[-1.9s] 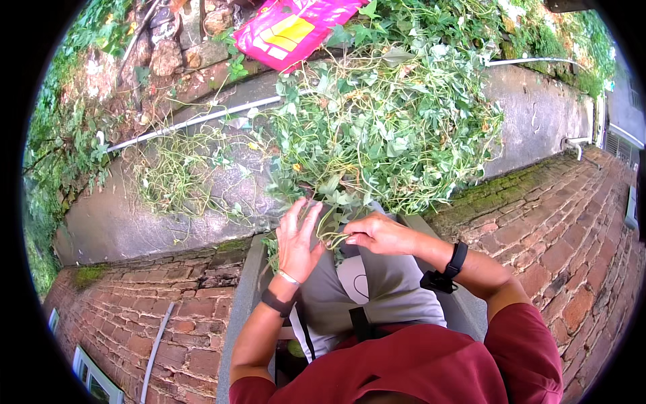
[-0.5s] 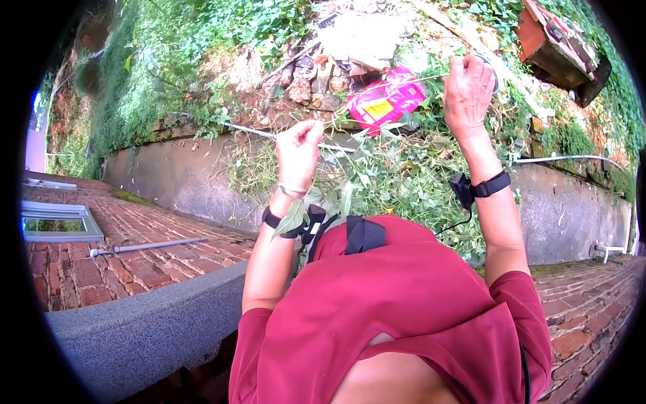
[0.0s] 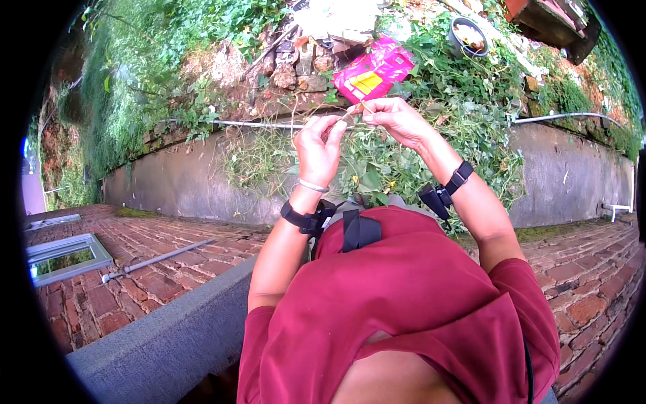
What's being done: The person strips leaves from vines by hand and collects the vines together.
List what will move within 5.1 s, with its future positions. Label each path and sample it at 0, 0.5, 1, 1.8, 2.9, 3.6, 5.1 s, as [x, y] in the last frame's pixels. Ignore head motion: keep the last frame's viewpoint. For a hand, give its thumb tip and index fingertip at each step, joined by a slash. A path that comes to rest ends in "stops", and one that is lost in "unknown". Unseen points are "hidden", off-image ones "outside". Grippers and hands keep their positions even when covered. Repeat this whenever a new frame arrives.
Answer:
thin leafy vine: [350, 113] [317, 155] [356, 97] [370, 100] [370, 122] [352, 91] [348, 110]
bunch of picked leaves: hidden [407, 66] [396, 123] [450, 104] [397, 147] [417, 101] [372, 144]
left hand: [343, 125]/[340, 121] [310, 128]/[313, 130] [345, 105]/[348, 102] [373, 105]/[374, 114] [222, 118]/[234, 120] [349, 108]/[354, 106] [350, 103]/[352, 110]
right hand: [365, 116]/[358, 116] [440, 57]/[435, 60] [379, 103]/[377, 107] [440, 81]/[444, 86] [381, 124]/[373, 115] [408, 71]/[404, 68] [352, 119]/[357, 103]

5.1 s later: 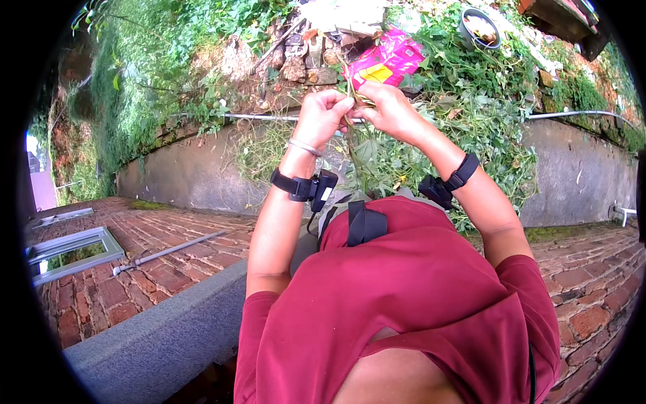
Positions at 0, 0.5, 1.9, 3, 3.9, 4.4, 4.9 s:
thin leafy vine: [350, 106] [343, 118] [353, 98] [344, 106] hidden hidden hidden
bunch of picked leaves: [376, 141] [405, 109] [385, 131] [397, 157] [443, 228] [453, 210] [423, 196]
left hand: [352, 99]/[355, 106] [349, 102]/[352, 113] [358, 100]/[360, 91] [327, 97]/[343, 104] [256, 169]/[259, 172] [334, 200]/[333, 198] [366, 178]/[364, 178]
right hand: [355, 116]/[360, 99] [376, 76]/[375, 81] [364, 90]/[359, 84] [379, 122]/[377, 119] [427, 193]/[433, 196] [456, 188]/[456, 188] [417, 173]/[411, 171]

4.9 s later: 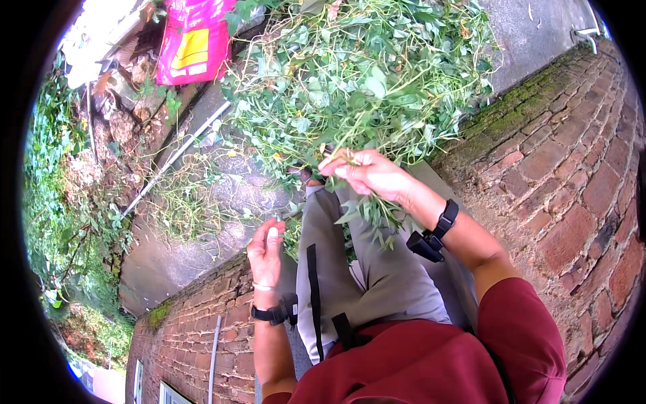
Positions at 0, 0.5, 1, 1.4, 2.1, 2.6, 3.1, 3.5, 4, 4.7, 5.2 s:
bunch of picked leaves: [371, 207] [389, 236] [450, 176] [432, 99] [397, 150] [414, 221] [548, 239] [189, 369] [237, 391] hidden hidden
short leafy vine: [368, 116] [153, 227] [186, 276] hidden hidden hidden hidden hidden hidden hidden hidden
long branching vine: hidden hidden hidden hidden [328, 116] [243, 152] [132, 333] [110, 395] [119, 357] hidden outside
left hand: [276, 229]/[275, 220] [179, 273]/[183, 269] [179, 293]/[175, 292] [244, 264]/[240, 252] [283, 206]/[280, 198] [234, 206]/[244, 199] [136, 352]/[150, 346] unknown
right hand: [339, 173]/[327, 173] [327, 249]/[321, 239] [391, 165]/[400, 155] [414, 73]/[420, 72] [346, 165]/[359, 167] [341, 279]/[336, 269] [245, 249]/[145, 269] [148, 345]/[111, 336] [186, 380]/[183, 362] unknown

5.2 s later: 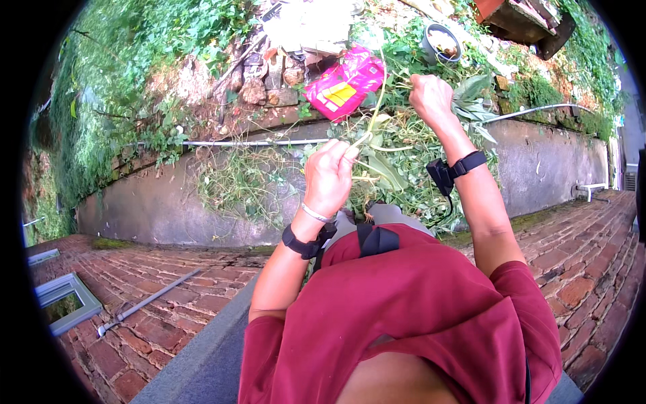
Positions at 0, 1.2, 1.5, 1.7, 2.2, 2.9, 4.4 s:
bunch of picked leaves: [466, 101] [429, 140] [435, 148] [457, 127] [397, 166] [426, 138] [478, 155]
long branching vine: [371, 126] [386, 128] [387, 123] [368, 111] [346, 101] [390, 118] [412, 115]
left hand: [353, 150]/[349, 154] [385, 150]/[378, 130] [356, 120]/[370, 128] [343, 106]/[358, 123] [322, 74]/[349, 80] [388, 146]/[389, 145] [394, 134]/[395, 134]
right hand: [420, 87]/[416, 90] [398, 94]/[399, 107] [401, 123]/[397, 121] [422, 100]/[427, 95] [375, 148]/[366, 136] [399, 95]/[399, 94] [465, 118]/[462, 111]

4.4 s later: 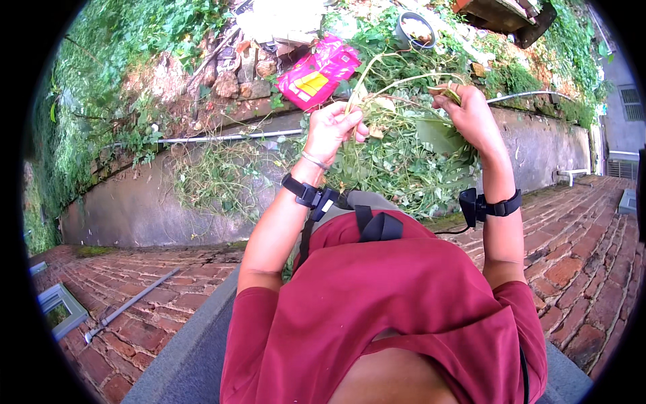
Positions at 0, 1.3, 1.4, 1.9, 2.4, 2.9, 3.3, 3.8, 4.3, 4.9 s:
bunch of picked leaves: [449, 131] [393, 116] [391, 117] [385, 122] [415, 86] [371, 126] [402, 126] [475, 92] [406, 132] [391, 132]
long branching vine: [378, 93] [363, 97] [360, 98] [348, 103] [330, 115] [340, 105] [364, 97] [332, 116] [338, 105] [335, 112]
left hand: [360, 114]/[362, 114] [371, 94]/[367, 97] [367, 100]/[363, 97] [362, 119]/[354, 105] [340, 122]/[333, 121] [343, 90]/[338, 92] [374, 88]/[368, 85] [324, 69]/[336, 78] [327, 49]/[346, 62] [306, 57]/[323, 66]
right hand: [434, 93]/[431, 88] [367, 95]/[359, 96] [365, 96]/[357, 97] [356, 109]/[350, 109] [365, 84]/[363, 80] [346, 109]/[340, 102] [378, 104]/[373, 99] [462, 79]/[467, 79] [382, 118]/[383, 112] [363, 115]/[359, 111]

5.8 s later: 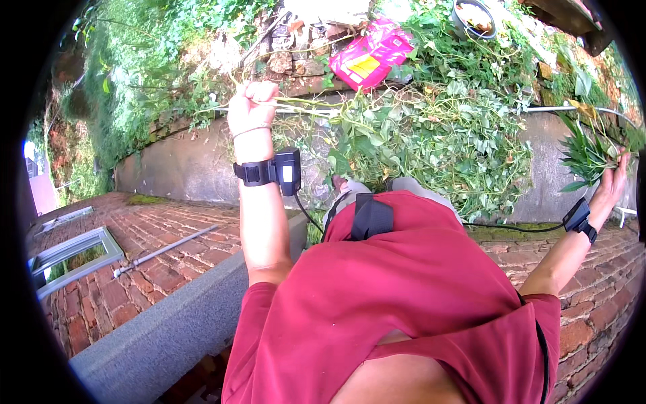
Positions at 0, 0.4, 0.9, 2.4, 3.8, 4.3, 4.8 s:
bunch of picked leaves: [588, 157] [506, 111] [426, 69] [373, 144] [361, 146] [378, 97] [364, 118]
long branching vine: [308, 106] [322, 90] [321, 100] [347, 121] [350, 126] [340, 127] [355, 142]
left hand: [247, 76]/[247, 86] [268, 76]/[268, 80] [256, 44]/[277, 43] [341, 124]/[352, 115] [315, 112]/[317, 109] [306, 117]/[304, 117] [331, 105]/[326, 93]
right hand: [620, 146]/[615, 143] [492, 92]/[491, 86] [380, 93]/[359, 91] [353, 127]/[350, 117] [327, 118]/[325, 111] [367, 82]/[368, 80] [340, 102]/[340, 92]

